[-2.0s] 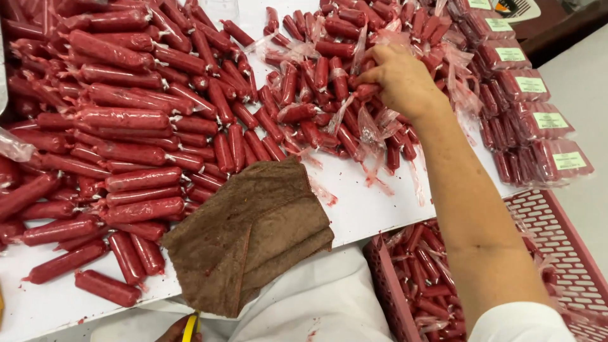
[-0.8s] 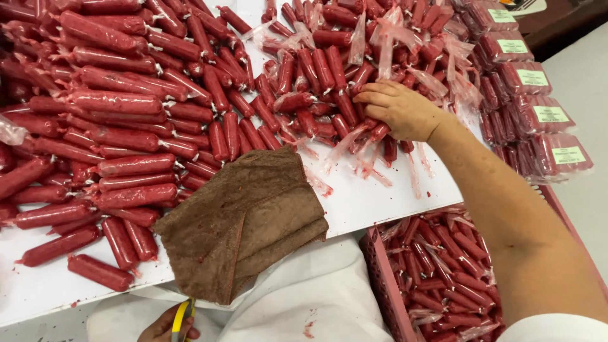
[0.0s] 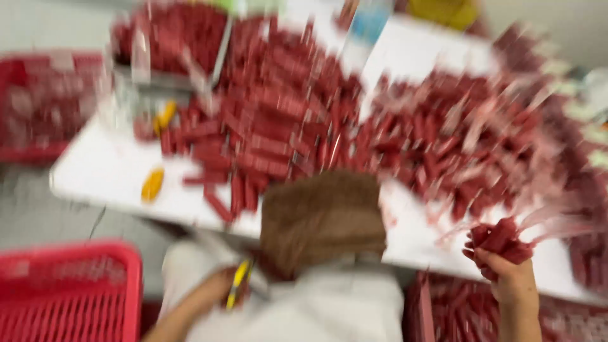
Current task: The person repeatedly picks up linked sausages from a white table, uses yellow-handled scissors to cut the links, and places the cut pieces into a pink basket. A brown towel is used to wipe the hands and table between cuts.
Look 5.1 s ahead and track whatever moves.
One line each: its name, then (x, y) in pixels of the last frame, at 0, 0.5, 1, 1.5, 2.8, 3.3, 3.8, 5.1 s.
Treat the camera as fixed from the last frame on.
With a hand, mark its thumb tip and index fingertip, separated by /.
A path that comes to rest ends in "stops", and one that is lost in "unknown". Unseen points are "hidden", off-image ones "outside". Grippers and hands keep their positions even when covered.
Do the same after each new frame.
yellow-handled scissors: (239, 280) (227, 294) (267, 312) (261, 314) (251, 309) (262, 313) (267, 303) (277, 292)
bunch of red sausages: (499, 244) (305, 278) (315, 284) (313, 284) (307, 279) (307, 278) (305, 279) (399, 119)
left hand: (246, 277)/(250, 280) (232, 302)/(236, 290) (274, 319)/(275, 300) (258, 322)/(268, 302) (253, 322)/(260, 301) (266, 324)/(273, 301) (272, 313)/(276, 299) (278, 297)/(284, 278)
right hand: (466, 251)/(478, 244) (299, 281)/(306, 279) (305, 276)/(306, 278) (303, 283)/(307, 282) (311, 286)/(316, 282) (313, 282)/(318, 286) (310, 281)/(317, 285) (382, 139)/(404, 103)

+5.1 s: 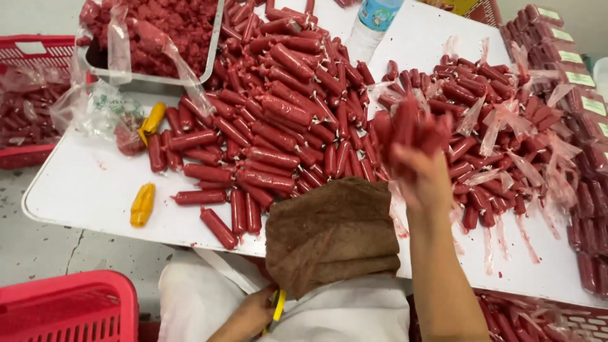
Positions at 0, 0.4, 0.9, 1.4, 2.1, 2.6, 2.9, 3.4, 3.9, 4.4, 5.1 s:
brown towel: (331, 235) (331, 235) (331, 235) (331, 235) (304, 237) (328, 214) (332, 226) stops
bunch of red sausages: (410, 133) (339, 84) hidden hidden hidden hidden hidden hidden hidden hidden hidden
single red sausage: (219, 228) (219, 228) (219, 228) (219, 228) (219, 228) (219, 228) (219, 228) (219, 228) (219, 228) (219, 228) (208, 195)
red sausage with plastic tail: hidden hidden hidden hidden hidden hidden hidden (379, 133) (440, 213) hidden hidden
left hand: (280, 312)/(285, 290) (273, 318)/(282, 297) (276, 310)/(280, 301) (272, 315)/(276, 305) (274, 312)/(284, 293) (274, 311)/(285, 292) (274, 311)/(284, 293) (275, 309)/(283, 292) (277, 310)/(285, 293) (279, 313)/(280, 309) (282, 315)/(283, 300)
right hand: (392, 156)/(415, 114) (326, 95)/(343, 78) (377, 163)/(372, 144) (422, 191)/(407, 191) (320, 262)/(317, 248) (345, 214)/(342, 204) (382, 183)/(372, 172) (378, 156)/(377, 143) (443, 225)/(449, 213) (275, 257)/(269, 235) (214, 205)/(201, 184)

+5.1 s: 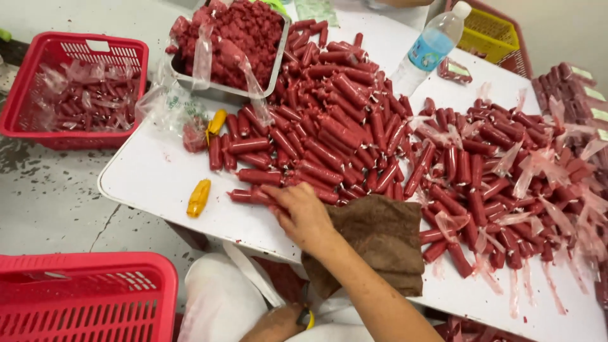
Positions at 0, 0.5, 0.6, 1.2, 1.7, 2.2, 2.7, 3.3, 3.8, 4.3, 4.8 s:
yellow-handled scissors: (307, 316) (309, 312) (309, 312) (311, 317) (312, 318) (313, 317) (313, 321) (301, 326) (293, 321) outside (285, 336)
bunch of red sausages: hidden hidden hidden (467, 254) (446, 248) (510, 300) (444, 235) (439, 283) (434, 331) (340, 300) (334, 307)
single red sausage: (265, 197) (402, 29) hidden hidden hidden hidden hidden hidden hidden hidden hidden
left hand: (307, 325)/(306, 311) (309, 326)/(303, 316) (310, 329)/(303, 320) (308, 325)/(312, 308) (308, 326)/(313, 308) (312, 324)/(313, 308) (312, 325)/(313, 311) (303, 339)/(305, 301) (298, 336)/(297, 322) outside outside/(294, 338)
right hand: (271, 206)/(263, 185) (372, 47)/(399, 18) (444, 62)/(469, 46) (462, 262)/(469, 251) (433, 249)/(441, 249) (489, 302)/(503, 291) (430, 233)/(449, 237) unknown

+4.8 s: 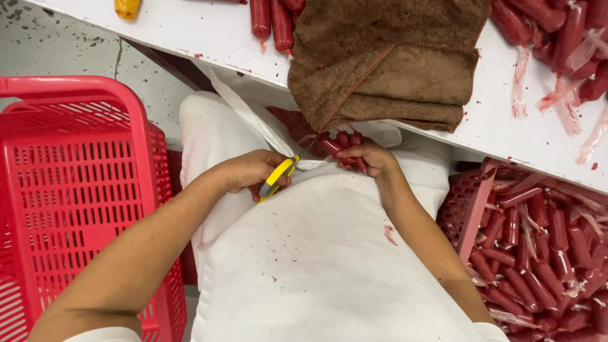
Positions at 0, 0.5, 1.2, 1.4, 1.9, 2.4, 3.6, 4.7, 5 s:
yellow-handled scissors: (281, 172) (281, 172) (283, 175) (286, 176) (285, 177) (277, 154) (265, 153) (266, 149) (266, 146)
bunch of red sausages: (344, 149) (343, 150) (338, 151) (338, 150) (334, 150) (402, 135) hidden hidden hidden
left hand: (290, 183)/(293, 175) (291, 183)/(293, 175) (289, 189)/(295, 173) (288, 188)/(298, 169) (288, 190)/(299, 171) (275, 160)/(285, 137) (276, 152)/(275, 149) (277, 148)/(276, 147) (278, 143)/(277, 145)
right hand: (334, 157)/(340, 149) (334, 159)/(336, 150) (328, 163)/(335, 152) (328, 164)/(334, 153) (331, 170)/(331, 150) (405, 153)/(381, 117) outside outside outside

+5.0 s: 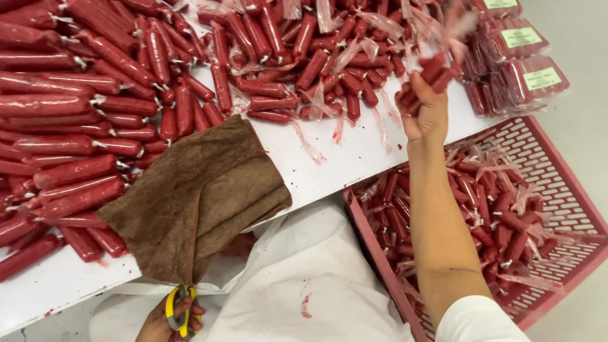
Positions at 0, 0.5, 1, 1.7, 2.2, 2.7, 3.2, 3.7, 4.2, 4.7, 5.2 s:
yellow-handled scissors: (181, 308) (180, 308) (179, 310) (171, 317) (189, 334) (191, 337) (207, 309) (189, 325) (182, 310) (188, 303) (184, 306)
bunch of red sausages: (425, 84) (374, 72) (369, 108) (252, 270) (245, 251) (245, 249) (232, 259) (229, 258) (253, 266) outside hidden
left hand: (190, 297)/(192, 297) (189, 299)/(193, 297) (188, 299)/(192, 297) (177, 317)/(179, 300) (195, 339)/(204, 318) outside/(199, 317) (210, 318)/(209, 292) (194, 333)/(198, 306) (180, 321)/(179, 287) (188, 310)/(190, 286) (179, 314)/(185, 284)
right hand: (410, 79)/(421, 67) (374, 89)/(374, 73) (367, 115)/(362, 105) (257, 286)/(249, 268) (235, 260)/(237, 254) (241, 261)/(245, 251) (230, 271)/(235, 258) (234, 265)/(232, 251) (254, 284)/(242, 264) outside (252, 97)/(248, 75)

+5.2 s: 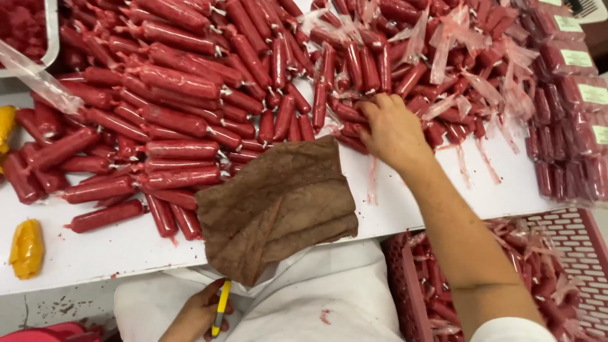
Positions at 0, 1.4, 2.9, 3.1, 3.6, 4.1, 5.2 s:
yellow-handled scissors: (222, 302) (226, 300) (221, 298) (222, 300) (218, 298) (226, 299) (238, 320)
bunch of red sausages: (354, 119) (392, 152) (396, 153) (409, 195) (402, 125) (416, 153) (283, 257)
left hand: (218, 309)/(225, 279) (224, 305)/(230, 281) (230, 294)/(228, 281) (223, 294)/(228, 281) (228, 292)/(226, 282) (227, 308)/(233, 274) (245, 325)/(246, 312)
right hand: (360, 127)/(361, 106) (379, 169)/(389, 146) (397, 168)/(401, 146) (417, 211)/(416, 194) (403, 128)/(407, 120) (409, 172)/(423, 150) (279, 268)/(280, 256)

